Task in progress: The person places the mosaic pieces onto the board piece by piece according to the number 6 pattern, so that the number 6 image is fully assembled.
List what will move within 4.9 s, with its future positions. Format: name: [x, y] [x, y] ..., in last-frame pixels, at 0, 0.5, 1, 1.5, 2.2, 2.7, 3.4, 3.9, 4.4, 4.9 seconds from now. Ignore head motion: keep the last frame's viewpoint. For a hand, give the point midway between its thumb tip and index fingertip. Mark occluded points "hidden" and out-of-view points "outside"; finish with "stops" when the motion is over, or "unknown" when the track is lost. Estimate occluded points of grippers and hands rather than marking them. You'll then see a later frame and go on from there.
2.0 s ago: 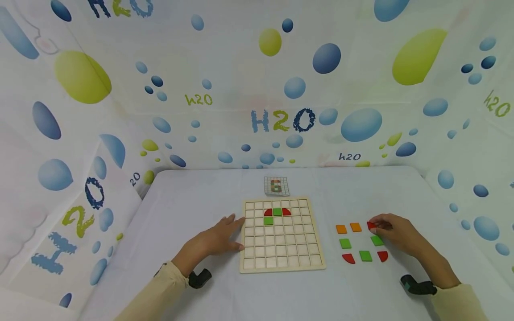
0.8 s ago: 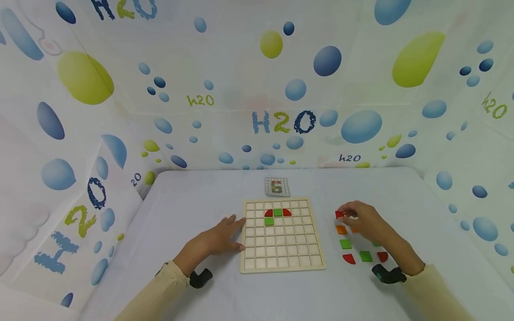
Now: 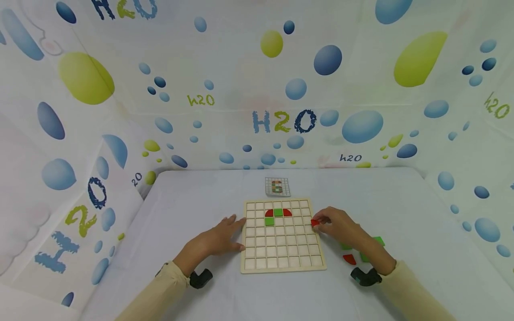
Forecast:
red quarter-circle tile: [315, 222] [302, 225] [294, 226] [293, 228] stops
right hand: [307, 225] [294, 227] [287, 229] [285, 231] [282, 231] [281, 231] [281, 229] [305, 212] [341, 209] [352, 223]

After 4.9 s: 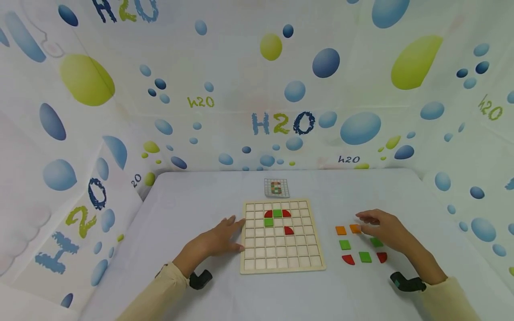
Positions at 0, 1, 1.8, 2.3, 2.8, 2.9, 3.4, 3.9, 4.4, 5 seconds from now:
orange square tile: [355, 229] [355, 228] [355, 227] [350, 224] [339, 217] [337, 216] [323, 215] [307, 221] [295, 225] [283, 229]
right hand: [350, 223] [348, 229] [348, 229] [342, 225] [333, 218] [330, 217] [317, 217] [301, 222] [288, 226] [276, 232]

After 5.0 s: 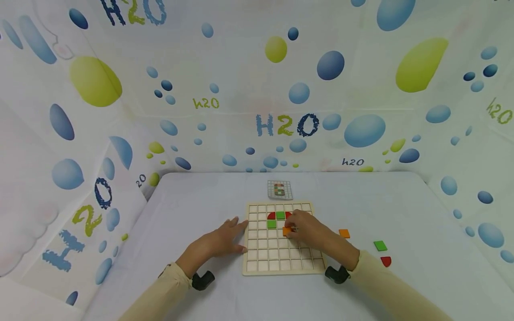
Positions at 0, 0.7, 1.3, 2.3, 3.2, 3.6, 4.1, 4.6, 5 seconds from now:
right hand: [279, 234] [277, 236] [275, 236] [275, 236] [313, 215] [334, 217] [340, 228] [339, 231] [338, 232]

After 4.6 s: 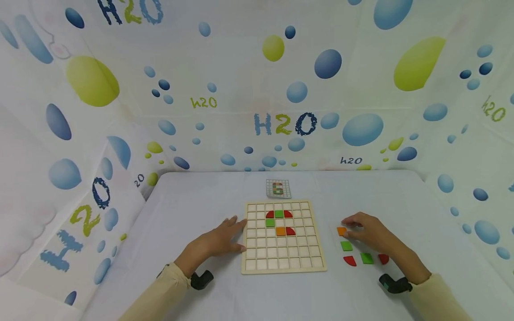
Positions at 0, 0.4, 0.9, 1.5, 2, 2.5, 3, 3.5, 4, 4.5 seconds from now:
orange square tile: [342, 231] [342, 231] [342, 230] [341, 228] [335, 221] [323, 215] [305, 216] [285, 226] [275, 232] [274, 232]
right hand: [336, 230] [336, 231] [335, 231] [334, 230] [328, 223] [317, 217] [299, 218] [279, 227] [269, 234] [267, 234]

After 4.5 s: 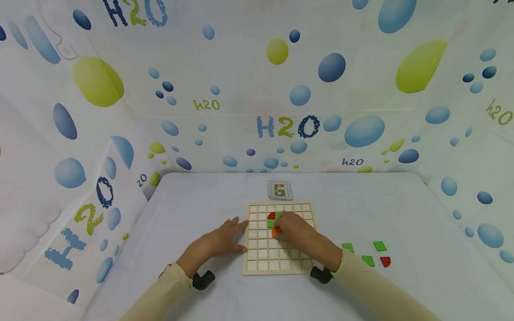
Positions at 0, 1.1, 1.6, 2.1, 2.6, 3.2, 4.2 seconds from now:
right hand: [268, 235] [265, 236] [265, 236] [265, 236] [265, 237] [282, 225] [350, 216]

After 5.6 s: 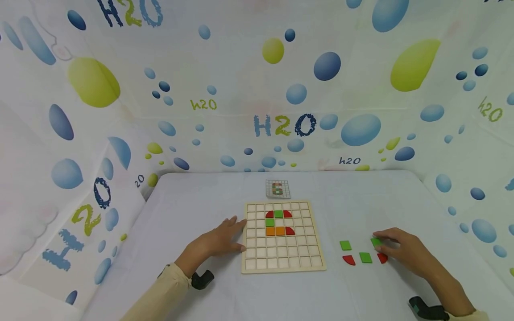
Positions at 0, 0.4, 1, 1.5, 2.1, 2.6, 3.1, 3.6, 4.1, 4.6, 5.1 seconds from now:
green square tile: [377, 242] [376, 242] [376, 241] [375, 238] [365, 236] [344, 231] [323, 232] [304, 234] [296, 239] [294, 240] [290, 240]
right hand: [368, 243] [371, 244] [370, 243] [370, 241] [359, 237] [338, 233] [318, 234] [298, 235] [290, 241] [287, 243] [284, 244]

